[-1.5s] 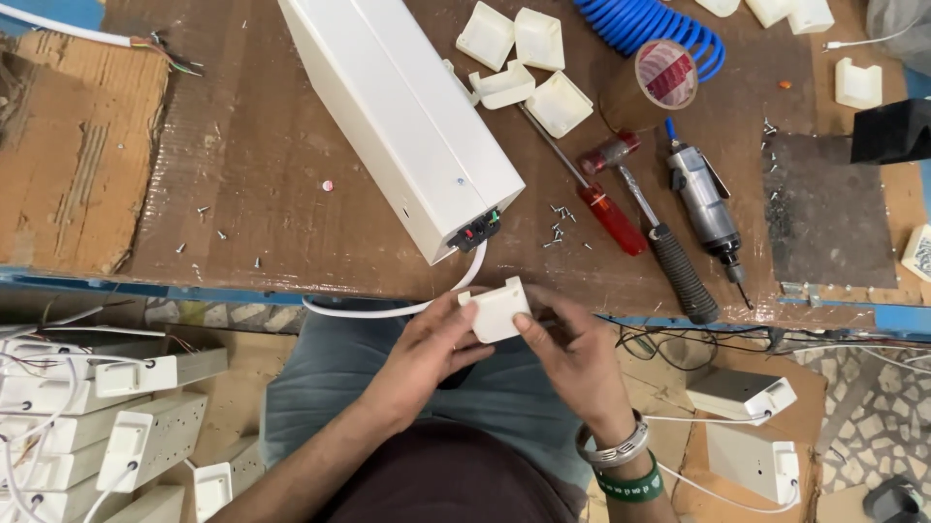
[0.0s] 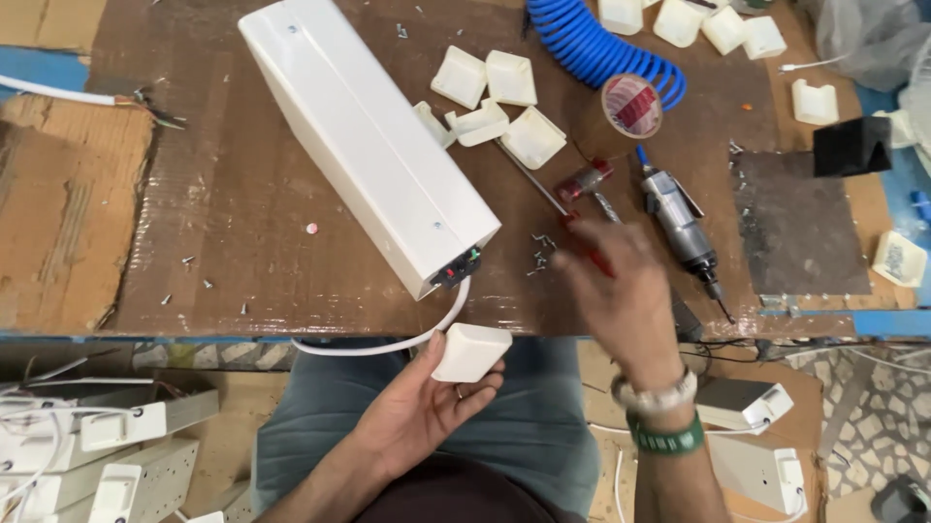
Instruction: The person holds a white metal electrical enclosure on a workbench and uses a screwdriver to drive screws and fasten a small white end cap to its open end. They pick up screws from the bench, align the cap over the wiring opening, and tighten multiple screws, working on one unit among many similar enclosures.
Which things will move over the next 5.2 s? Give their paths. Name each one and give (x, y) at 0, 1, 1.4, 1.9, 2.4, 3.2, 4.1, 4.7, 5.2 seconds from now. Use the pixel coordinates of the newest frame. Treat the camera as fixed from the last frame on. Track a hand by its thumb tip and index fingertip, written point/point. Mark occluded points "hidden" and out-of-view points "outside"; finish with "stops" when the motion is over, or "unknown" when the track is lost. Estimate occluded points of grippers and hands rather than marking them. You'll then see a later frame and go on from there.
small white plastic end cap: (471, 353) (459, 327) (457, 318) (466, 311) (462, 281) (481, 283) (468, 276) (467, 274) (461, 270)
red-handled screwdriver: (564, 214) (587, 393) (591, 406) (615, 397) (595, 369) (597, 365) (594, 370) (593, 364) (592, 373)
left hand: (433, 335)/(489, 347) (420, 326)/(472, 318) (418, 316)/(473, 306) (434, 314)/(476, 294) (427, 299)/(459, 265) (451, 305)/(467, 282) (426, 297)/(460, 270) (427, 290)/(468, 262) (420, 286)/(472, 260)
right hand: (551, 272)/(567, 233) (628, 430)/(619, 398) (635, 450)/(634, 423) (634, 439)/(648, 402) (616, 421)/(629, 379) (618, 401)/(624, 369) (612, 410)/(630, 389) (613, 403)/(632, 386) (621, 417)/(624, 401)

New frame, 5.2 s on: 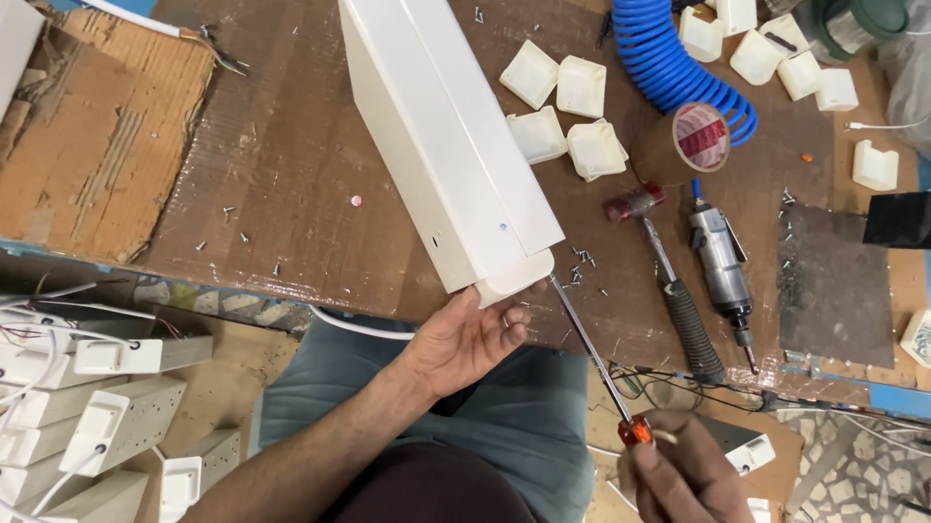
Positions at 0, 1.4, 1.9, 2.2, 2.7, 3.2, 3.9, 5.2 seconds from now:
red-handled screwdriver: (618, 404) (619, 392) (620, 394) (617, 395) (612, 392) (613, 390) (598, 405) (551, 409)
left hand: (472, 287)/(525, 269) (468, 287)/(509, 265) (470, 285)/(508, 268) (469, 285)/(511, 269) (459, 304)/(508, 288) (500, 289)/(519, 275) (499, 282)/(519, 271) (494, 281)/(513, 279)
right hand: (642, 456)/(647, 439) (659, 429)/(655, 421) (638, 446)/(638, 427) (643, 426)/(627, 432) (621, 437)/(631, 410) (615, 442)/(654, 413) (639, 443)/(622, 439) (570, 454)/(575, 440)

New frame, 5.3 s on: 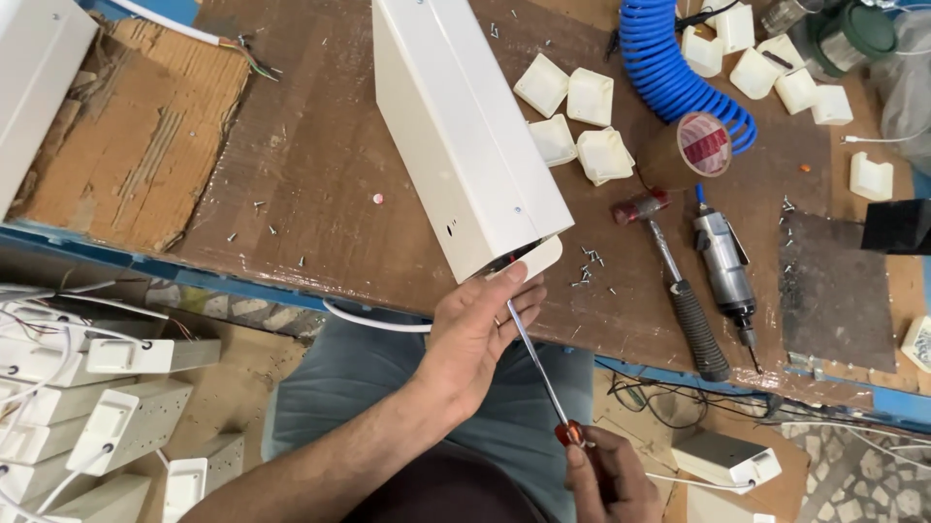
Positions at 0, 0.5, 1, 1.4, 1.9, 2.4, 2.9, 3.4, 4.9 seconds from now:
white metal enclosure with cable: (468, 128) (468, 128) (468, 128) (468, 128) (468, 128) (468, 128) (468, 128) (468, 128) (434, 137)
small white plastic end cap: (532, 261) (516, 259) (517, 255) (524, 259) (520, 261) (519, 252) (519, 252) (519, 252) (491, 252)
red-handled screwdriver: (559, 408) (551, 395) (562, 389) (570, 391) (570, 395) (550, 389) (560, 398) (559, 401) (589, 379)
left hand: (511, 273)/(527, 272) (511, 268)/(514, 255) (516, 267)/(510, 277) (516, 269)/(509, 281) (514, 269)/(510, 286) (510, 301)/(537, 315) (525, 303)/(545, 317) (549, 238)/(549, 212) outside
right hand: (572, 448)/(580, 433) (562, 435)/(565, 417) (578, 426)/(576, 414) (577, 421)/(575, 413) (575, 426)/(577, 416) (583, 408)/(552, 421) (590, 435)/(582, 428) (569, 443)/(560, 435) (611, 407)/(600, 416)

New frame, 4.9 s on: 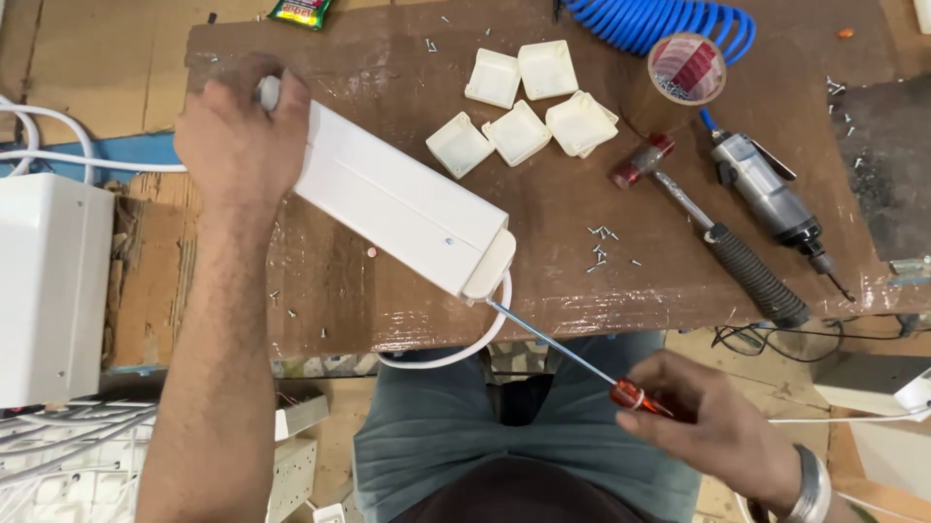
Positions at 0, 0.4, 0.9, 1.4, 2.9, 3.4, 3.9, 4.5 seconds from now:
red-handled screwdriver: (604, 376) (594, 379) (597, 366) (592, 381) (582, 373) (584, 371) (619, 333) (620, 336)
left hand: (290, 78)/(276, 67) (284, 86)/(274, 72) (269, 83)/(260, 72) (270, 88)/(262, 78) (263, 86)/(252, 69) stops
right hand: (630, 403)/(629, 411) (620, 402)/(618, 413) (619, 406)/(634, 382) (627, 391)/(625, 387) (618, 389)/(621, 389) (611, 398)/(608, 400) (640, 379)/(661, 345) (643, 382)/(649, 347)

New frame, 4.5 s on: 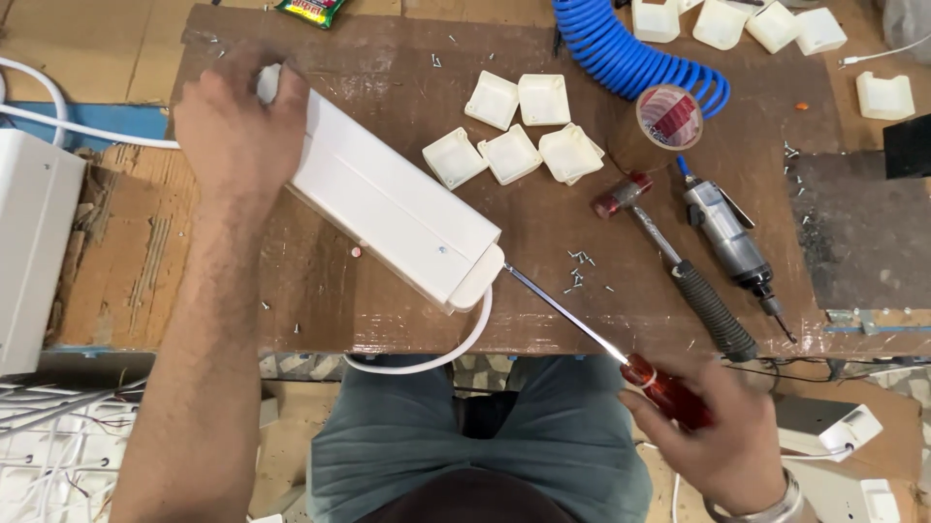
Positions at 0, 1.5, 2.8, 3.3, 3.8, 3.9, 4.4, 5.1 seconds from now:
red-handled screwdriver: (612, 350) (604, 353) (614, 355) (619, 332) (613, 337) (620, 343) (617, 336) (605, 345)
right hand: (632, 395)/(639, 362) (639, 366)/(641, 359) (639, 377)/(630, 389) (656, 360)/(653, 383) (646, 368)/(643, 360) (633, 383)/(647, 342) (634, 381)/(648, 347) (648, 364)/(623, 374)

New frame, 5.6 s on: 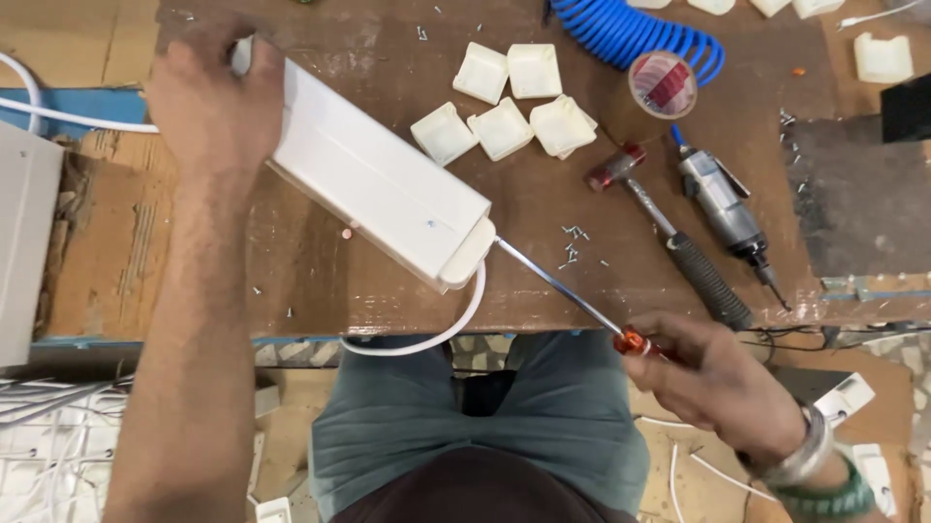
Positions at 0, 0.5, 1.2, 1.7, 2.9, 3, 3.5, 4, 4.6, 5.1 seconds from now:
red-handled screwdriver: (607, 323) (616, 325) (617, 326) (616, 328) (563, 374) (562, 375) (565, 370) (563, 370) (553, 385) (566, 368)
left hand: (258, 51)/(252, 25) (264, 51)/(256, 30) (267, 59)/(261, 43) (264, 58)/(257, 41) (248, 59)/(255, 40) (245, 59)/(258, 43) (246, 59)/(261, 51) (252, 57)/(261, 49) (255, 57)/(263, 52) (253, 46)/(253, 48)
right hand: (645, 353)/(619, 353) (632, 363)/(630, 355) (659, 341)/(647, 355) (636, 372)/(640, 345) (575, 408)/(598, 378) (587, 399)/(599, 376) (583, 398)/(599, 375) (586, 400)/(599, 372) (585, 401)/(578, 405) (590, 387)/(589, 383)

